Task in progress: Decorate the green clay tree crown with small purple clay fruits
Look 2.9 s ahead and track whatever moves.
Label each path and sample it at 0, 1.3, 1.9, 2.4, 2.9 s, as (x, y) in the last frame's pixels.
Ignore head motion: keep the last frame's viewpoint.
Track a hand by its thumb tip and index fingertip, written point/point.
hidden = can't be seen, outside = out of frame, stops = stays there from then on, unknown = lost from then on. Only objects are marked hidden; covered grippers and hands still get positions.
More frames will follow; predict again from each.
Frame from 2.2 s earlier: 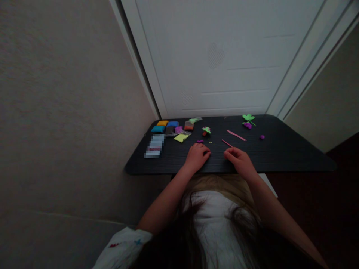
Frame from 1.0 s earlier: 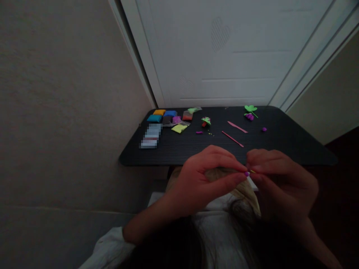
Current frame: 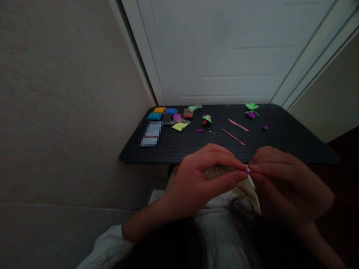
small purple clay fruit: (247, 171) (244, 168) (242, 165) (230, 158) (209, 142)
left hand: (245, 181)/(251, 172) (242, 174)/(247, 163) (240, 172)/(242, 159) (230, 164)/(228, 153) (208, 148)/(207, 138)
right hand: (249, 179)/(254, 169) (245, 177)/(250, 167) (247, 177)/(247, 166) (254, 140)/(251, 136) (231, 135)/(234, 135)

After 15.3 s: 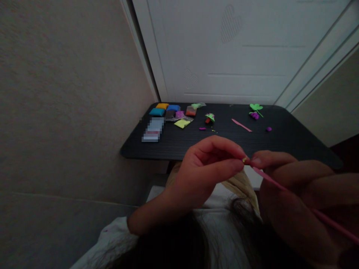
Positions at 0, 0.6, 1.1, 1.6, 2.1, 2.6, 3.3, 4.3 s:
thin pink sculpting tool: (304, 204) (312, 199) (311, 189) (252, 148) (235, 136) stops
small purple clay fruit: (245, 161) (232, 146) (230, 144) (215, 135) (220, 137) (226, 144) (229, 146) (250, 140)
left hand: (245, 167)/(244, 157) (229, 147)/(233, 144) (227, 143)/(230, 144) (213, 136)/(214, 135) (217, 138)/(220, 139) (222, 142)/(226, 145) (225, 145)/(227, 146) (209, 118)/(207, 119)
right hand: (275, 197)/(316, 217) (280, 186)/(308, 198) (274, 163)/(296, 172) unknown

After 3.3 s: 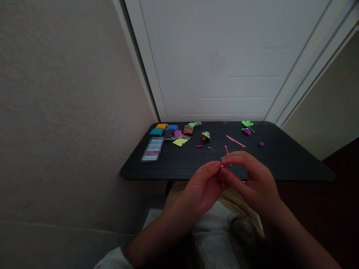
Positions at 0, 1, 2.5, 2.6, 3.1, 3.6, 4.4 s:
green clay tree with purple fruits: (206, 136) (207, 135) (228, 155) (230, 158) (236, 163) (236, 163) (238, 159)
small purple clay fruit: (221, 166) (239, 159) (270, 169) (268, 174) (260, 176) stops
left hand: (217, 165)/(219, 166) (205, 136)/(203, 138) (221, 163)/(219, 150) (222, 165)/(220, 152) (226, 171)/(226, 158) (226, 171)/(226, 155) (229, 174)/(226, 158)
right hand: (226, 173)/(223, 165) (242, 164)/(241, 161) (267, 176)/(272, 172) (265, 179)/(270, 176) (261, 181)/(266, 178) stops

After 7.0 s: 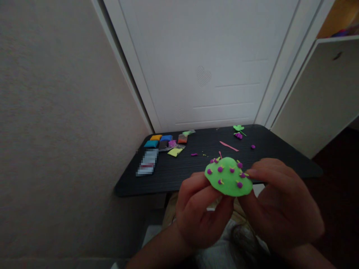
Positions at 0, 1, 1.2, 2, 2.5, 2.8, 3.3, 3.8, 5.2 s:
green clay tree with purple fruits: (228, 178) (229, 172) (229, 172) (210, 150) (197, 133) (194, 135) (195, 138) (197, 143) (200, 143)
left hand: (229, 198)/(224, 186) (225, 188)/(217, 173) (225, 187)/(218, 172) (209, 158)/(206, 149) (199, 137)/(196, 131) (196, 139)/(195, 135) (194, 141)/(193, 139) (195, 144)/(195, 143) (195, 145)/(193, 144)
right hand: (237, 187)/(245, 176) (239, 194)/(242, 189) (236, 199)/(240, 195) unknown

